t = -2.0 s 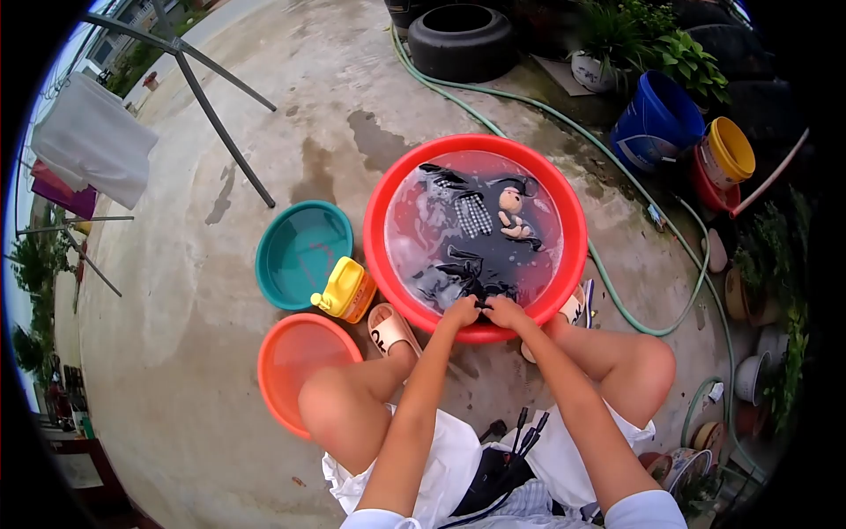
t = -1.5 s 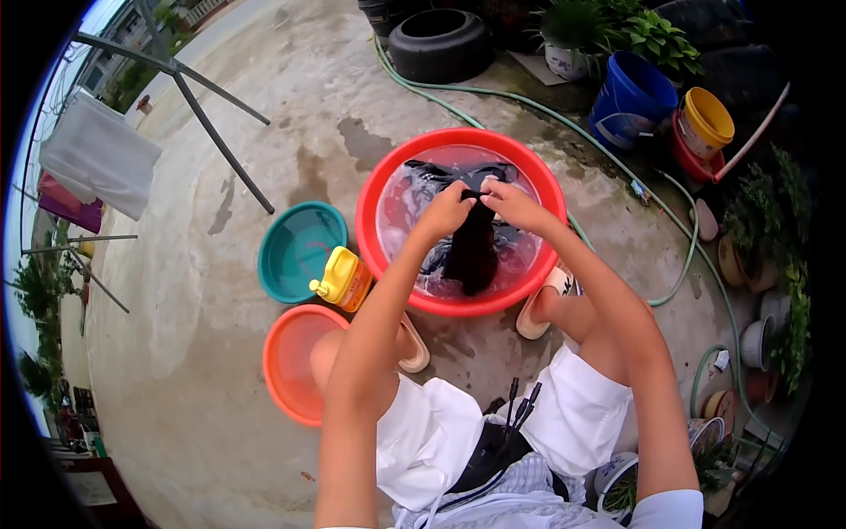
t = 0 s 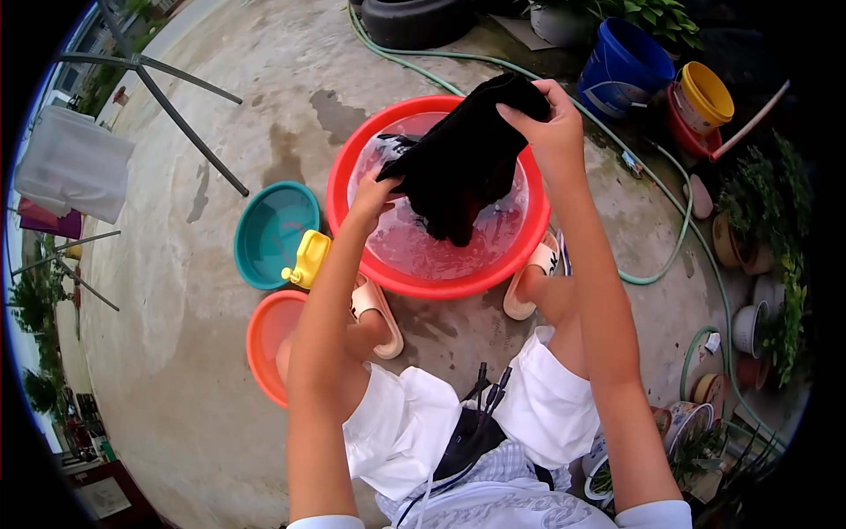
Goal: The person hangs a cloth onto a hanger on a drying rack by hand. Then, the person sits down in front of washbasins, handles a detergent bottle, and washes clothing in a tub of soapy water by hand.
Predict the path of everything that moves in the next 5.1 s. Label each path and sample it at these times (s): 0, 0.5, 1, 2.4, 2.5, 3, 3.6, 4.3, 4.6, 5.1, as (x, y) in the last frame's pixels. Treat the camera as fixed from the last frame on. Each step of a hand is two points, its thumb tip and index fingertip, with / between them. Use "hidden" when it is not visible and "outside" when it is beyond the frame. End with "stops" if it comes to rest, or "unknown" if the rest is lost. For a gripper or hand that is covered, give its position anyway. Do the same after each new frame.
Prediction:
black shorts: (463, 156) (442, 141) (432, 160) (442, 241) (443, 240) (434, 204) (419, 143) (429, 112) (425, 126) (390, 45)
left hand: (402, 177)/(401, 173) (329, 123)/(318, 113) (347, 129)/(350, 119) (425, 249)/(413, 253) (414, 240)/(404, 243) (373, 169)/(368, 163) (296, 112)/(301, 104) (299, 79)/(306, 77) (314, 64)/(321, 64) (278, 4)/outside
right hand: (502, 107)/(517, 94) (518, 87)/(542, 79) (506, 112)/(514, 106) (467, 243)/(471, 233) (474, 225)/(479, 218) (485, 159)/(486, 149) (515, 67)/(517, 57) (537, 49)/(537, 42) (514, 30)/(513, 33) outside

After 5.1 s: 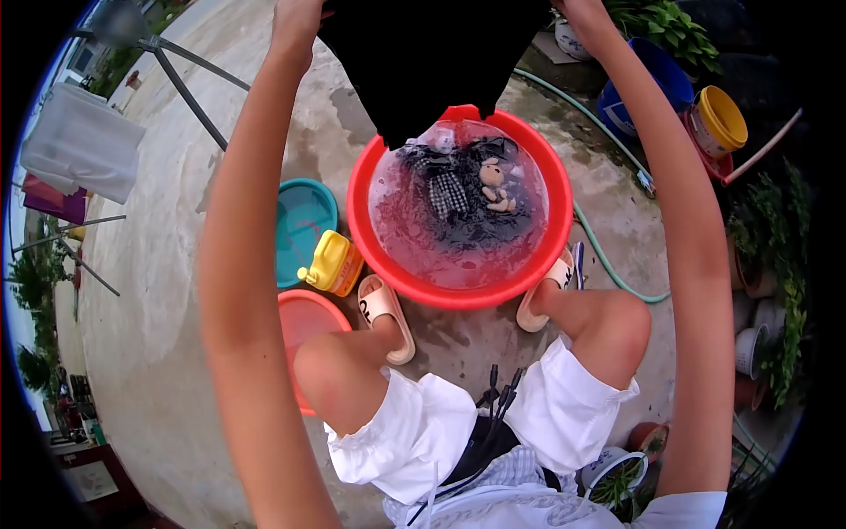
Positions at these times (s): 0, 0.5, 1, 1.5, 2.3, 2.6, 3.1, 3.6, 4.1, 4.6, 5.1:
black shorts: (431, 50) (450, 163) (452, 191) (453, 196) (447, 200) (446, 198) (455, 194) stops
yellow detergent pump bottle: (334, 264) (334, 264) (334, 264) (334, 264) (333, 262) (331, 261) (351, 229) (382, 233) stops
left hand: outside (408, 229)/(408, 222) (419, 273)/(422, 267) (411, 262)/(412, 257) (305, 283)/(306, 268) (309, 264)/(307, 257) (349, 208)/(328, 217) (415, 211)/(386, 225) (425, 196)/(405, 212) stops
right hand: outside (509, 213)/(506, 204) (517, 260)/(513, 254) (479, 271)/(474, 251) (430, 264)/(429, 267) (418, 271)/(416, 274) (368, 267)/(382, 237) (381, 263)/(419, 217) (382, 260)/(414, 231) stops

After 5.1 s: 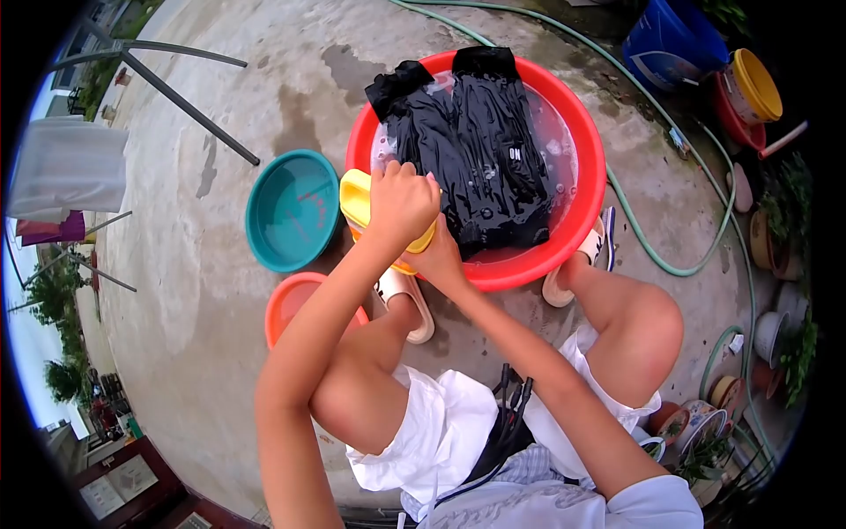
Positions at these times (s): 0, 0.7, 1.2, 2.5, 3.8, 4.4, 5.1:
black shorts: (476, 159) (476, 159) (476, 159) (476, 159) (463, 161) (464, 163) (457, 161)
yellow detergent pump bottle: (382, 218) (382, 222) (382, 227) (314, 232) (335, 246) (343, 252) (333, 276)
left hand: (432, 179)/(415, 192) (430, 183)/(416, 196) (436, 187)/(421, 203) (314, 222)/(294, 232) (329, 267)/(320, 274) (336, 274)/(327, 275) (344, 240)/(335, 220)
right hand: (393, 251)/(424, 212) (396, 252)/(425, 215) (397, 253)/(430, 218) (357, 265)/(344, 218) (516, 186)/(542, 172) (513, 188)/(521, 185) (512, 192)/(518, 175)

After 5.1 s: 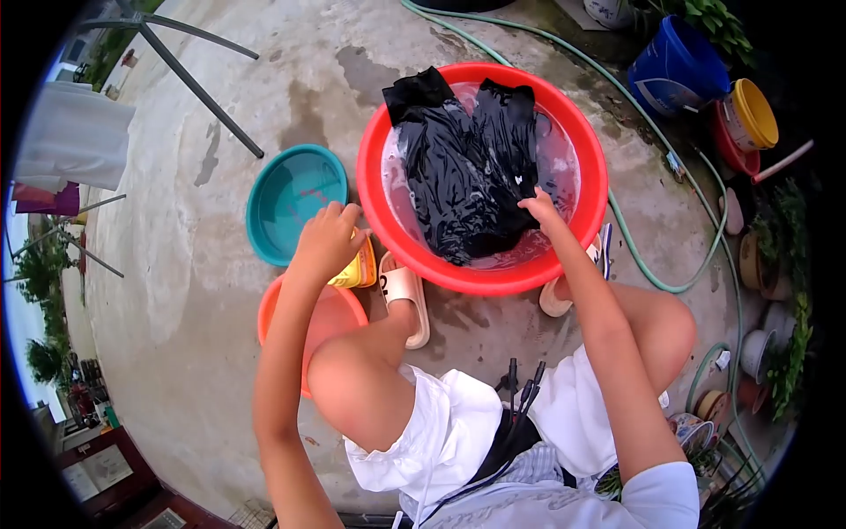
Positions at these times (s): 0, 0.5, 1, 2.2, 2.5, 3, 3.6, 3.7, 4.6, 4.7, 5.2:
black shorts: (467, 169) (495, 194) (519, 190) (548, 140) (519, 144) (531, 163) (535, 168) (548, 161) (505, 182) (536, 190) (542, 186)
left hand: (363, 233)/(355, 212) (486, 185)/(459, 170) (437, 201)/(428, 171) (479, 52)/(487, 49) (434, 37)/(475, 41) (437, 84)/(462, 86) (475, 87)/(502, 98) (494, 96)/(518, 104) (461, 116)/(490, 121) (505, 127)/(530, 138) (512, 135)/(535, 135)
right hand: (520, 202)/(525, 186) (544, 166)/(537, 141) (575, 131)/(555, 107) (611, 112)/(601, 78) (526, 178)/(533, 94) (580, 110)/(565, 85) (493, 174)/(521, 169) (517, 140)/(538, 144) (477, 188)/(506, 188) (528, 98)/(536, 121) (543, 98)/(541, 123)

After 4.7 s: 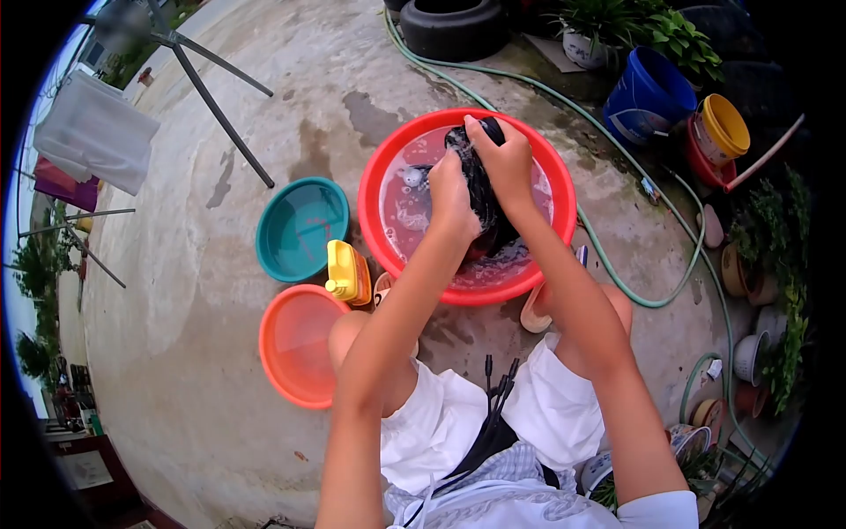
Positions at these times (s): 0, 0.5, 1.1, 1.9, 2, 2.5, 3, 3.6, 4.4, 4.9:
black shorts: (480, 183) (486, 181) (499, 182) (495, 182) (496, 179) (472, 175) (459, 157) (496, 161) (481, 187) (476, 187)
left hand: (458, 143)/(475, 149) (464, 149)/(482, 149) (484, 159)/(502, 157) (453, 133)/(484, 137) (443, 125)/(482, 138) (429, 108)/(439, 101) (393, 89)/(425, 90) (461, 123)/(473, 120) (459, 126)/(462, 144) (460, 137)/(472, 147)
right hand: (470, 121)/(481, 139) (480, 120)/(485, 140) (497, 120)/(502, 138) (516, 113)/(510, 121) (519, 111)/(511, 118) (472, 185)/(463, 139) (491, 162)/(486, 138) (473, 149)/(494, 150) (466, 177)/(475, 182) (469, 157)/(478, 166)

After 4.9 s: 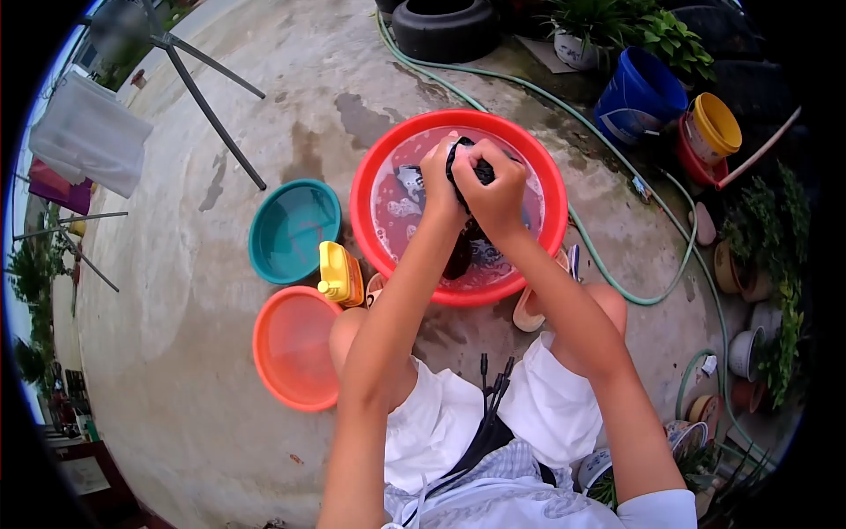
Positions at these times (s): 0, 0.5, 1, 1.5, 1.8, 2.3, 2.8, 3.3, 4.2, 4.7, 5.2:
black shorts: (467, 185) (475, 182) (488, 182) (507, 181) (474, 184) (468, 184) (482, 181) (474, 174) (496, 163) (471, 157) (470, 161)
left hand: (451, 136)/(463, 147) (455, 134)/(472, 137) (458, 137)/(476, 139) (480, 135)/(496, 143) (446, 126)/(455, 153) (436, 130)/(445, 151) (453, 110)/(473, 121) (420, 102)/(427, 103) (418, 108)/(437, 109) (408, 92)/(421, 85) (420, 103)/(424, 111)
right hand: (460, 155)/(469, 164) (477, 129)/(482, 143) (490, 119)/(495, 134) (502, 115)/(508, 131) (452, 182)/(470, 191) (442, 180)/(464, 186) (503, 106)/(505, 113) (505, 147)/(500, 128) (549, 99)/(549, 84) (494, 171)/(486, 136) (518, 133)/(512, 116)

